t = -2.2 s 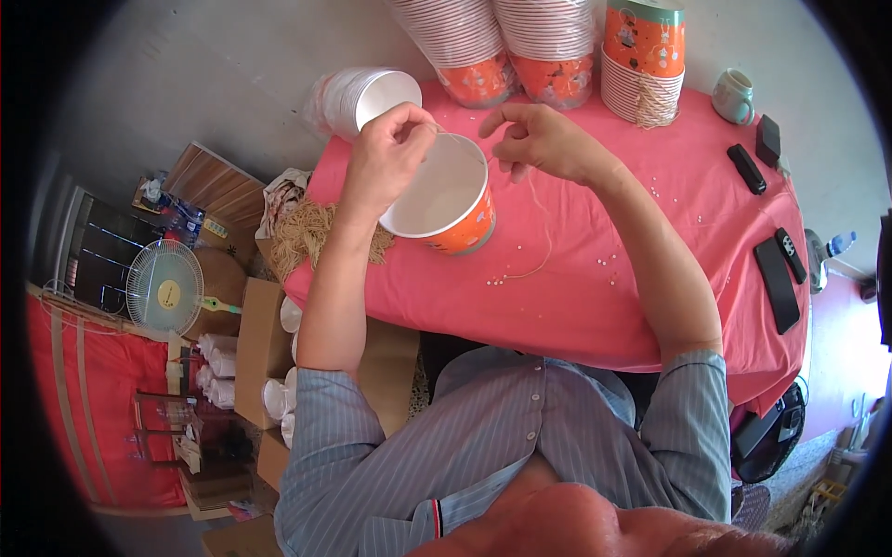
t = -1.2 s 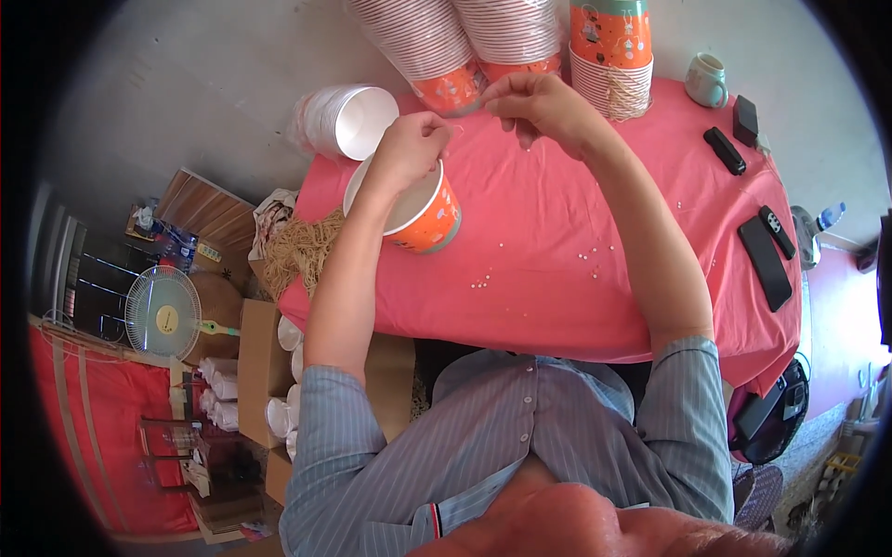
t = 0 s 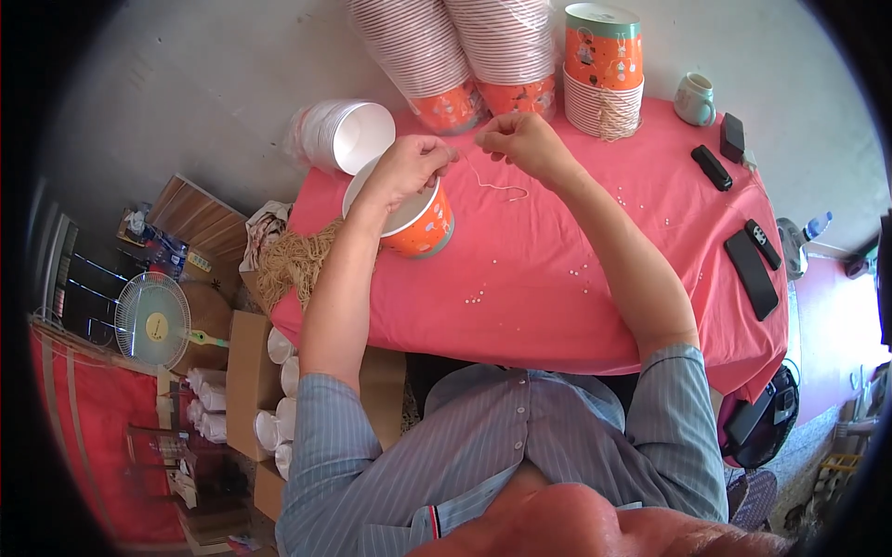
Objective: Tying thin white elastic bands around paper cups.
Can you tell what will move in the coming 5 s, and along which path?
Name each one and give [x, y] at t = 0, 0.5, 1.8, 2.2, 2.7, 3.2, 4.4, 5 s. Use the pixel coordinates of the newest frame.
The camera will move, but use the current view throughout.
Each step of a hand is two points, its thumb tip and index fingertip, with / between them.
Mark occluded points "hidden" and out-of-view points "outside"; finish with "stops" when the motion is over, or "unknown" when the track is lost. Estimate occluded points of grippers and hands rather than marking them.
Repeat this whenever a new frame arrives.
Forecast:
thin beige string: [481, 178] [481, 175] [473, 192] [469, 181] [454, 158] [474, 189] [492, 201] [478, 198]
left hand: [456, 153]/[455, 166] [450, 152]/[448, 162] [440, 153]/[449, 163] [437, 157]/[442, 170] [438, 156]/[440, 170] [444, 158]/[449, 168] [451, 168]/[457, 173] [447, 158]/[453, 165]
right hand: [479, 139]/[480, 144] [493, 144]/[500, 140] [458, 165]/[454, 166] [466, 156]/[463, 151] [465, 151]/[466, 146] [464, 150]/[462, 145] [459, 156]/[456, 162] [462, 156]/[463, 157]

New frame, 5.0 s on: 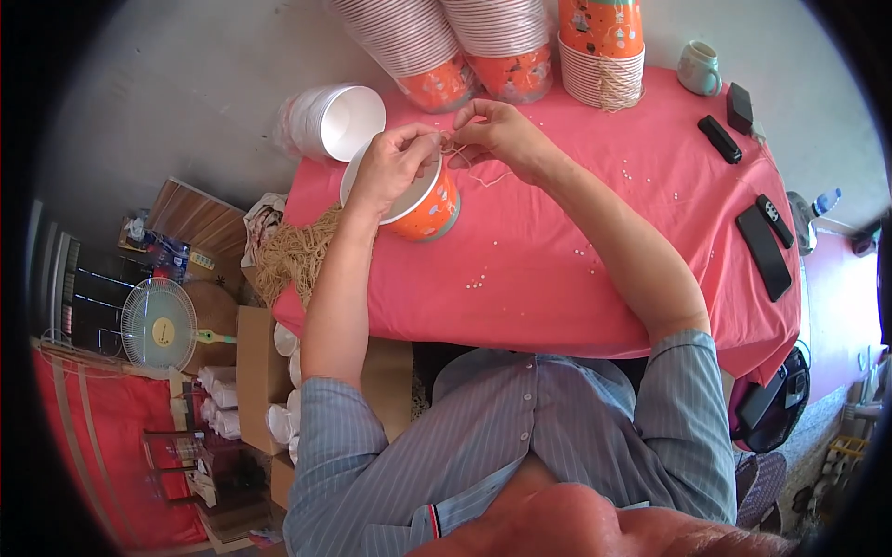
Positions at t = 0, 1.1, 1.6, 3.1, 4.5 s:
thin beige string: [474, 177] [481, 178] [485, 180] [454, 139] [454, 140]
left hand: [438, 137]/[445, 144] [455, 149]/[454, 139] [445, 144]/[443, 141] [447, 141]/[446, 142] [447, 135]/[448, 133]
right hand: [454, 134]/[456, 135] [454, 134]/[454, 139] [456, 142]/[457, 147] stops

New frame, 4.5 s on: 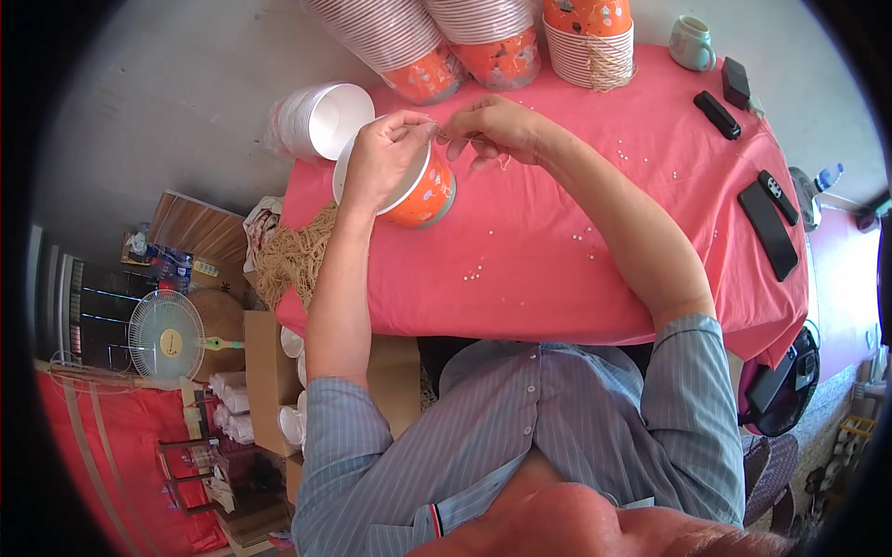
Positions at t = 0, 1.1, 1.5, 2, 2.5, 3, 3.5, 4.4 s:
orange paper cup with white inside: [411, 182] [411, 182] [411, 182] [411, 182] [411, 182] [419, 184] [425, 183] [432, 188]
thin beige string: [440, 131] [458, 133] [447, 135] [444, 129] [436, 129] [501, 161] stops
right hand: [448, 130]/[446, 145] [451, 116]/[443, 133] [451, 120]/[447, 122] [450, 119]/[452, 113] [447, 122]/[447, 114] stops

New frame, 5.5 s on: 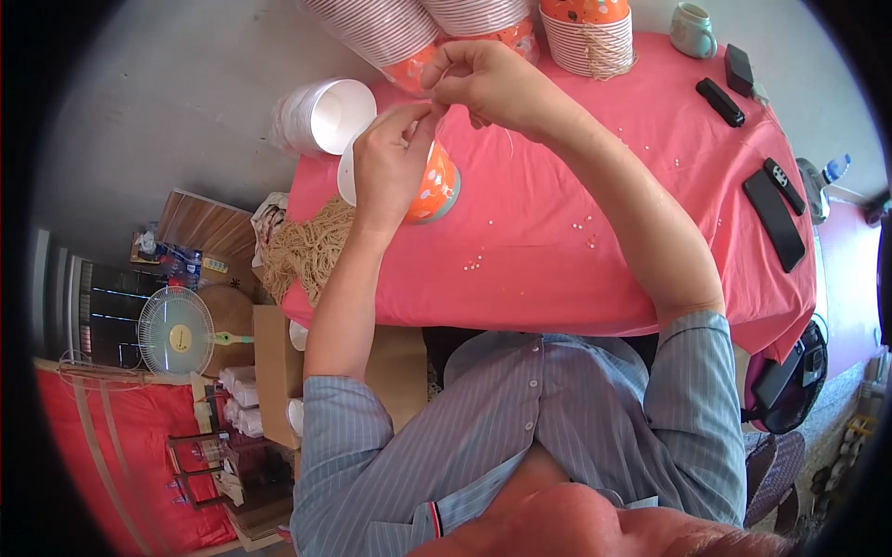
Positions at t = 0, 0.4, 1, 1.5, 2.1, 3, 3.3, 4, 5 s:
orange paper cup with white inside: [425, 181] [425, 181] [425, 181] [397, 161] [390, 157] [389, 152] [388, 152] [378, 148] [377, 148]
thin beige string: [509, 142] [416, 97] [422, 110] [438, 86] [456, 89] [514, 117] [519, 179] [517, 147] [470, 75]
left hand: [435, 119]/[430, 107] [420, 119]/[417, 104] [421, 127]/[420, 123] [437, 147]/[431, 154] [435, 143]/[426, 153] [436, 145]/[432, 141] [433, 144]/[430, 141] [426, 138]/[420, 138] [425, 134]/[421, 136]
right hand: [439, 94]/[434, 90] [426, 89]/[422, 85] [421, 88]/[414, 83] outside outside outside outside [466, 109]/[463, 115] outside

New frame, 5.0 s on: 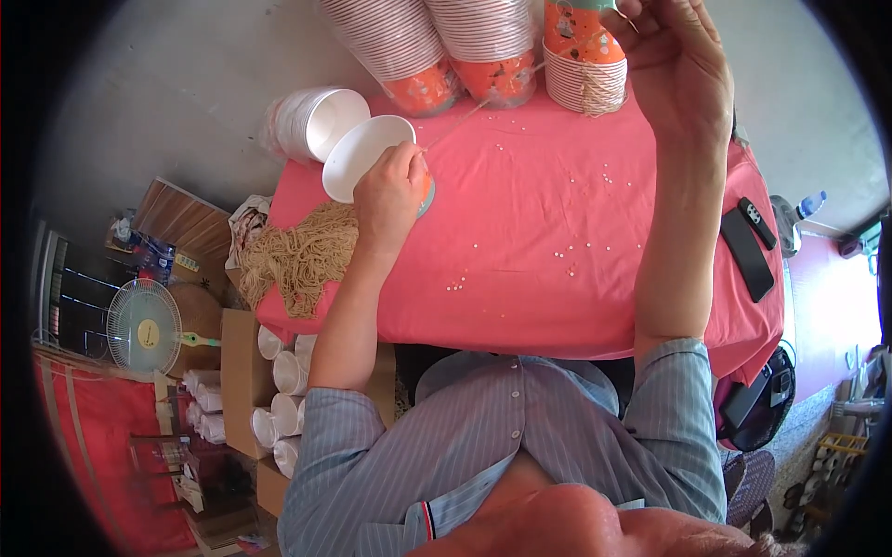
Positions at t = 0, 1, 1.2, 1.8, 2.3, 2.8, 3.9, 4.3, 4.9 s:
orange paper cup with white inside: [374, 164] [481, 195] [481, 195] [481, 195] [481, 195] [492, 182] [476, 142] stops
thin beige string: [481, 106] [550, 226] [544, 224] [550, 222] [549, 222] [557, 202] [554, 150] [555, 152] [554, 144]
left hand: [420, 155]/[416, 157] [433, 154]/[424, 126] [434, 155]/[427, 132] [397, 123]/[405, 121] [411, 127]/[412, 120] [443, 167]/[443, 164] [440, 176]/[440, 180] stops
right hand: outside [451, 142]/[444, 136] [446, 154]/[441, 146] [442, 121]/[440, 115] [443, 118]/[443, 115] [459, 106]/[462, 101] [440, 146]/[444, 146] stops

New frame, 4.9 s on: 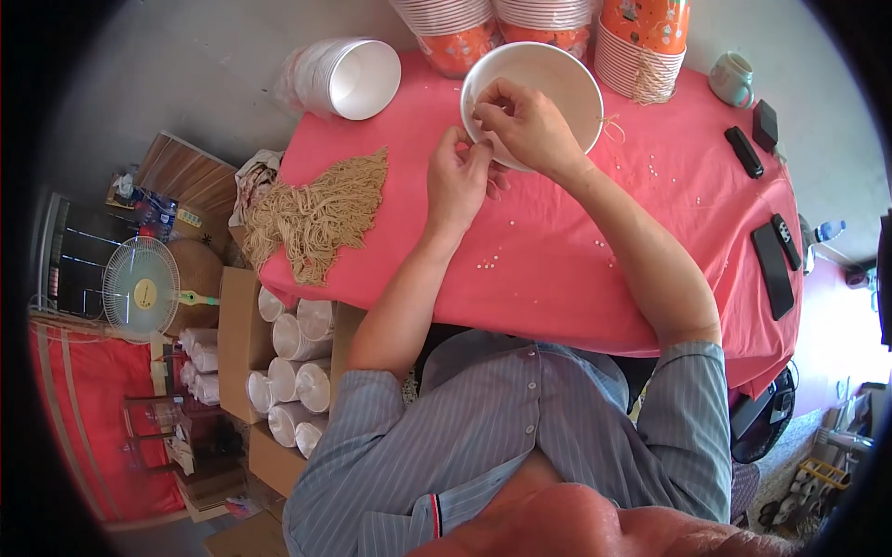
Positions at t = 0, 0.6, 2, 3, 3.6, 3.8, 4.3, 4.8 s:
orange paper cup with white inside: [531, 107] [526, 111] [515, 147] [504, 145] [530, 147] [523, 147] [509, 158] [526, 170]
thin beige string: [613, 127] [603, 115] [484, 131] [493, 129] [439, 124] [445, 121] [459, 149] [475, 136]
left hand: [486, 141]/[486, 145] [479, 141]/[475, 151] [478, 153]/[471, 128] [487, 154]/[484, 137] [414, 125]/[423, 127] [412, 124]/[423, 127] [400, 132]/[407, 132] [391, 131]/[396, 130]
right hand: [482, 109]/[485, 109] [480, 118]/[479, 122] [495, 132]/[470, 134] [501, 127]/[483, 134] [490, 124]/[472, 137] [483, 127]/[473, 138] [490, 147]/[496, 142] [510, 117]/[498, 109]

